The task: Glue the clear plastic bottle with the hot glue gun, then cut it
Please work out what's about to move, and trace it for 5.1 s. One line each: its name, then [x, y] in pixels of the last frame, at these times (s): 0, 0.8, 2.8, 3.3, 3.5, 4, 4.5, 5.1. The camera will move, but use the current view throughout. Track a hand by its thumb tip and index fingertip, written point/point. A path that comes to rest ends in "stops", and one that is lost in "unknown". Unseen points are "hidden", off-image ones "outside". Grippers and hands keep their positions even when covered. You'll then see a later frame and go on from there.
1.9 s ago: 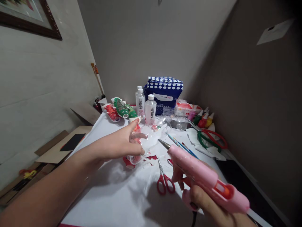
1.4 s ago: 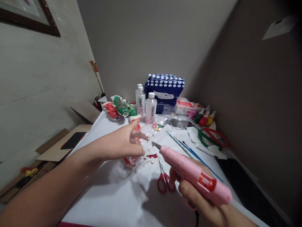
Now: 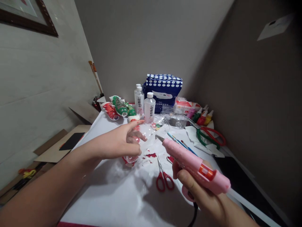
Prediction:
pink hot glue gun: [193, 164] [184, 165] [188, 144] [177, 154] [171, 142] [158, 129] [156, 141] [155, 148]
clear plastic bottle: [142, 140] [138, 138] [169, 185] [180, 207] [175, 193] [162, 163] [166, 182] [164, 195]
white paper strip: [149, 140] [147, 136] [173, 186] [169, 181] [167, 179] [163, 175] [168, 200] [169, 221]
translucent glue stick: [252, 207] [253, 208] [249, 189] [235, 174] [229, 169] [186, 141] [184, 151] hidden
left hand: [141, 151]/[144, 121] [138, 147]/[142, 119] [147, 211]/[167, 141] outside/[169, 191] [133, 224]/[162, 176] [136, 188]/[154, 153] [134, 207]/[151, 174] [131, 214]/[151, 199]
right hand: [173, 169]/[178, 190] [184, 183]/[177, 183] [205, 137]/[173, 138] unknown

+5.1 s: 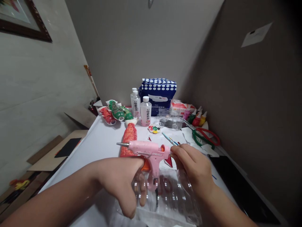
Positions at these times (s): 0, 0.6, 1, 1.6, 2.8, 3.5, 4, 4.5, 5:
clear plastic bottle: [160, 199] [163, 204] [161, 206] [159, 205] [153, 198] [154, 201] [152, 205] stops
white paper strip: [165, 224] hidden hidden [154, 226] [152, 219] [148, 223] [140, 226] outside outside
left hand: [129, 220]/[148, 204] outside/[147, 206] outside/[144, 208] [127, 226]/[140, 204] [118, 218]/[132, 198] [115, 220]/[139, 200] [114, 222]/[135, 204] [114, 226]/[137, 206] outside/[135, 210]
right hand: [175, 152]/[170, 155] [173, 156]/[170, 156] [173, 158]/[169, 157] [173, 154]/[171, 158] [169, 154]/[168, 155] [170, 156]/[167, 160] [170, 158]/[165, 160] stops

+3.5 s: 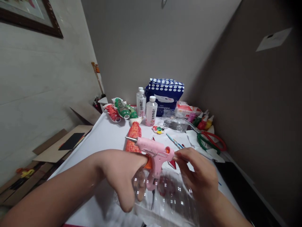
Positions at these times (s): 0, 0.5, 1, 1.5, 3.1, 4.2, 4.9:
pink hot glue gun: [156, 151] [156, 154] [156, 155] [157, 156] hidden [191, 166] [194, 164]
clear plastic bottle: [161, 199] [160, 202] [159, 204] [160, 204] [141, 133] [142, 137] [142, 137]
white paper strip: [156, 220] [148, 222] [146, 224] [145, 224] [148, 133] [153, 137] [153, 137]
left hand: [123, 213]/[147, 197] [123, 216]/[142, 200] [123, 219]/[144, 202] [123, 223]/[143, 205] [137, 141]/[147, 127] [142, 148]/[150, 127] [142, 148]/[151, 126]

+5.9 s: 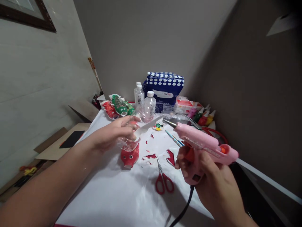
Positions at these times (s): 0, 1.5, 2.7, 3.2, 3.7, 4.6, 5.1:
pink hot glue gun: [201, 144] [213, 162] [201, 142] [225, 147] [189, 159] [192, 157] [194, 155]
clear plastic bottle: [138, 128] [152, 160] [149, 166] [142, 153] [138, 148] stops
white paper strip: [148, 125] [168, 159] [166, 159] [157, 139] [154, 133] stops
translucent glue stick: [267, 180] hidden [261, 198] [294, 210] [258, 193] [261, 197] [263, 198]
left hand: [136, 135]/[142, 120] [158, 170]/[164, 146] [163, 174]/[166, 167] [153, 150]/[154, 139] [151, 147]/[153, 134] [152, 146]/[153, 131] [151, 147]/[152, 132]
right hand: [198, 150]/[185, 155] [174, 162]/[181, 145] [178, 142]/[183, 141] [228, 153]/[202, 149] [188, 165]/[183, 183] [184, 164]/[178, 162] [184, 161]/[182, 163]

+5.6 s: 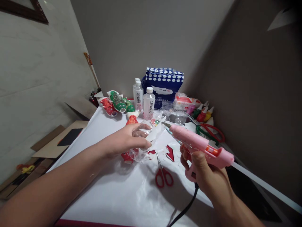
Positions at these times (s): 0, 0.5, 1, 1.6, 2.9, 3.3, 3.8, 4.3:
pink hot glue gun: [199, 146] [222, 139] [218, 148] [206, 151] [194, 167] [195, 166] [191, 164] [186, 161]
clear plastic bottle: [140, 144] [140, 145] [145, 153] [152, 156] [150, 158] [149, 158] [149, 153] [153, 157]
white paper strip: [155, 131] [155, 130] [160, 141] [162, 153] [160, 153] [160, 154] [166, 164] [174, 177]
translucent glue stick: [264, 185] [282, 197] [267, 212] [253, 222] outside outside [232, 222] [231, 216]
left hand: [152, 145]/[154, 131] [152, 143]/[152, 129] [155, 153]/[158, 142] [158, 165]/[162, 151] [151, 163]/[163, 145] [152, 161]/[162, 143] [161, 147]/[157, 135] [173, 167]/[158, 133]
right hand: [189, 150]/[184, 157] [194, 139]/[200, 137] [184, 147]/[187, 137] [177, 147]/[178, 146] [171, 156]/[170, 152] [177, 155]/[173, 152] unknown

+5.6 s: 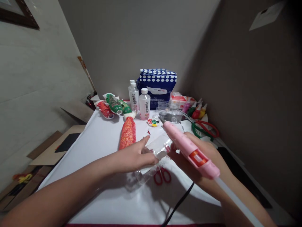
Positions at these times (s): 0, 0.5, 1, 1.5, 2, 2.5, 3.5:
pink hot glue gun: [188, 148] [192, 143] [194, 144] [193, 142] [194, 141] [202, 143] [190, 147]
white paper strip: [153, 162] [153, 160] [153, 161] [155, 158] [159, 158] [156, 165] [147, 169]
translucent glue stick: [240, 203] [239, 197] [233, 200] [226, 201] [215, 202] [239, 204] [220, 206]
left hand: [157, 160]/[150, 136] [156, 156]/[150, 133] [162, 151]/[156, 136] [160, 157]/[154, 134] [157, 161]/[158, 132] [165, 163]/[157, 131] [161, 160]/[153, 133]
right hand: [169, 154]/[172, 147] [169, 147]/[173, 145] [173, 144]/[177, 145] [174, 141]/[178, 139] [162, 147]/[176, 141] [176, 140]/[182, 147] [161, 154]/[171, 147]

